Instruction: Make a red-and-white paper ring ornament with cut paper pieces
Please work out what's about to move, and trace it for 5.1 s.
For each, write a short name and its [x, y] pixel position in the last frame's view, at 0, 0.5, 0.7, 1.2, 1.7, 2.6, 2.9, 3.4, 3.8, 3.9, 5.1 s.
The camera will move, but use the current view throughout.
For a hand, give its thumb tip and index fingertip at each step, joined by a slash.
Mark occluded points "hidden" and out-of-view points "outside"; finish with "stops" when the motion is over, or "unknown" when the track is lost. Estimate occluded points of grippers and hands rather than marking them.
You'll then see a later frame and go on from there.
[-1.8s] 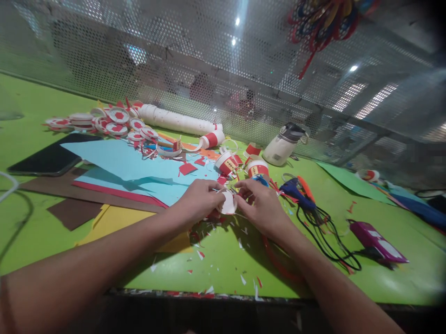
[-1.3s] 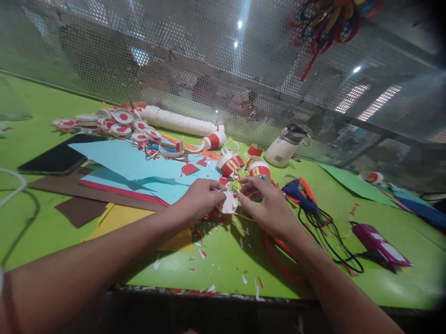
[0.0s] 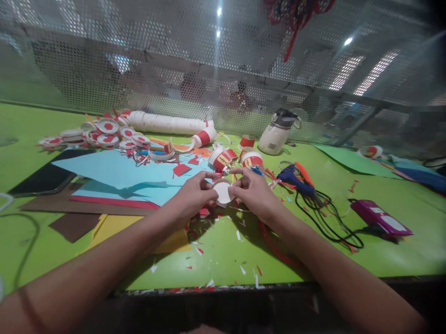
red-and-white paper ring ornament with white disc: [222, 192] [222, 195] [221, 196] [222, 199] [221, 199] [224, 198] [224, 197] [225, 204] [227, 211] [227, 210] [221, 194]
left hand: [221, 197]/[221, 180] [219, 198]/[223, 187] [221, 201]/[227, 192] [222, 203]/[226, 197] [223, 201]/[227, 196] [222, 199]/[225, 193] [223, 197]/[223, 192] [227, 202]/[230, 196] [230, 204]/[227, 197] [230, 204]/[226, 196] [225, 189]/[217, 187]
right hand: [231, 191]/[227, 173] [229, 190]/[230, 186] [228, 200]/[229, 203] [230, 197]/[231, 205] [229, 201]/[232, 207] [237, 180]/[238, 180] [239, 181]/[240, 177] [239, 180]/[238, 176] [233, 187]/[233, 186] [233, 186]/[234, 185] [312, 158]/[307, 164]

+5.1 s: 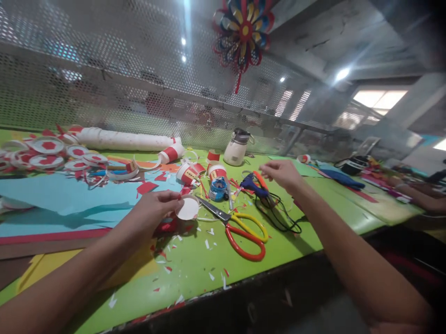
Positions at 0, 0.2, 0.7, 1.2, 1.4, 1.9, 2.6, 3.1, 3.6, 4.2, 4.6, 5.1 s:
red-and-white paper ring ornament with white disc: [187, 208] [185, 205] [180, 201] stops
blue hot glue gun: [253, 185] [250, 183] [250, 180] [267, 155] [237, 167] [209, 201] stops
left hand: [190, 202]/[184, 201] [189, 199]/[182, 197] [181, 197]/[178, 197] [177, 199]/[176, 197] [174, 198]/[175, 196] [170, 201]/[175, 199] stops
right hand: [260, 168]/[258, 173] [256, 186]/[257, 187] [253, 187]/[255, 186] [264, 165]/[262, 159] [240, 182]/[233, 175] [213, 212]/[207, 203] [209, 213]/[205, 207] [211, 215]/[206, 209] [209, 215]/[204, 210] [210, 214]/[205, 208] stops

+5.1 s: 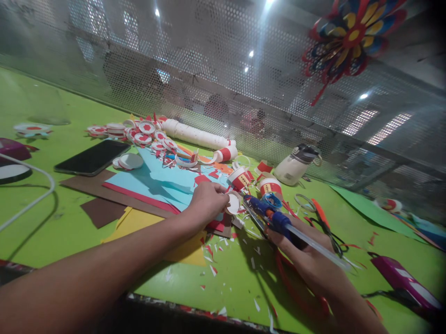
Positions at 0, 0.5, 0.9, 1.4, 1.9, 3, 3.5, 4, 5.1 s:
red-and-white paper ring ornament with white disc: [232, 204] [235, 203] [241, 202] [243, 209] [246, 213] [246, 220] stops
blue hot glue gun: [275, 218] [278, 214] [321, 193] [301, 204] [305, 206] [311, 209] stops
left hand: [225, 202]/[231, 201] [228, 201]/[232, 198] [240, 199]/[239, 196] [243, 204]/[240, 201] [247, 207]/[243, 205] [247, 217]/[248, 211] [245, 216]/[248, 208] [245, 216]/[247, 212] [244, 218]/[250, 213]
right hand: [272, 231]/[267, 220] [277, 230]/[274, 216] [316, 202]/[318, 193] [300, 211]/[303, 204] [303, 200]/[302, 196] [271, 208]/[271, 211] [260, 212]/[260, 217] [259, 213]/[259, 220] [261, 217]/[263, 224]

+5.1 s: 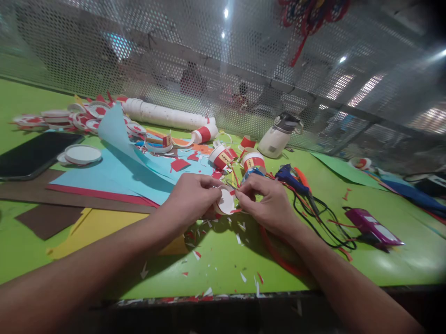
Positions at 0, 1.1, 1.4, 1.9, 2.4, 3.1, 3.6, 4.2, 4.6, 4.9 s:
left hand: [222, 198]/[229, 192] [221, 198]/[230, 192] [222, 198]/[231, 191] [223, 197]/[230, 192] [222, 196]/[231, 190] [222, 192]/[231, 185] [222, 192]/[230, 186] [221, 192]/[229, 183] [222, 185]/[228, 179] [226, 186]/[225, 177]
right hand: [241, 193]/[243, 201] [242, 195]/[243, 204] [242, 195]/[243, 203] [242, 195]/[244, 204] [242, 193]/[243, 202] [242, 190]/[244, 201] [241, 191]/[244, 202] [240, 188]/[239, 191] [245, 183]/[244, 189] [242, 191]/[237, 190]

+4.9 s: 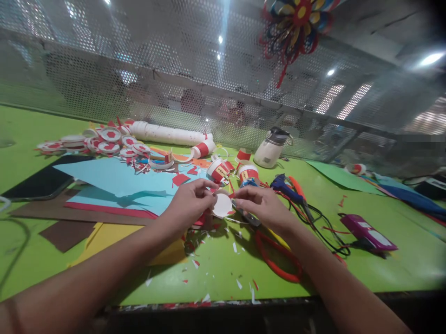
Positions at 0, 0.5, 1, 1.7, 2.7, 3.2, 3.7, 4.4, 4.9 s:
red-and-white paper ring ornament with white disc: [222, 205] [223, 207] [224, 209] [223, 210] [225, 221] [225, 237] [225, 208] [222, 216] [222, 217]
left hand: [220, 198]/[220, 190] [221, 199]/[219, 193] [223, 201]/[223, 198] [222, 203]/[222, 198] [227, 215]/[223, 207] [226, 227]/[225, 216] [227, 201]/[228, 194] [235, 207]/[228, 204] [233, 208]/[229, 205]
right hand: [236, 202]/[232, 201] [234, 205]/[232, 209] [236, 206]/[239, 216] [233, 206]/[234, 211] [247, 188]/[251, 203] [232, 224]/[233, 234] [236, 201]/[233, 207] [228, 209]/[229, 206] [231, 203]/[230, 207]

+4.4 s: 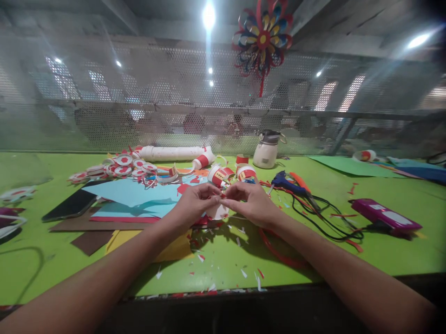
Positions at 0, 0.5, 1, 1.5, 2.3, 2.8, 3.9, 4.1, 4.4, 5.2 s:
left hand: [228, 198]/[223, 198] [227, 200]/[224, 199] [228, 201]/[226, 200] [227, 200]/[225, 198] [225, 197]/[213, 191] [227, 204]/[221, 197] [221, 195]/[219, 195] [222, 195]/[219, 194] [226, 200]/[222, 199] [228, 203]/[224, 201]
right hand: [222, 201]/[224, 200] [224, 195]/[226, 201] [224, 195]/[228, 199] [226, 197]/[228, 197] [231, 193]/[228, 183] [223, 200]/[221, 188] [220, 202]/[223, 195] [220, 202]/[222, 194] [220, 200]/[223, 202] [225, 200]/[228, 201]

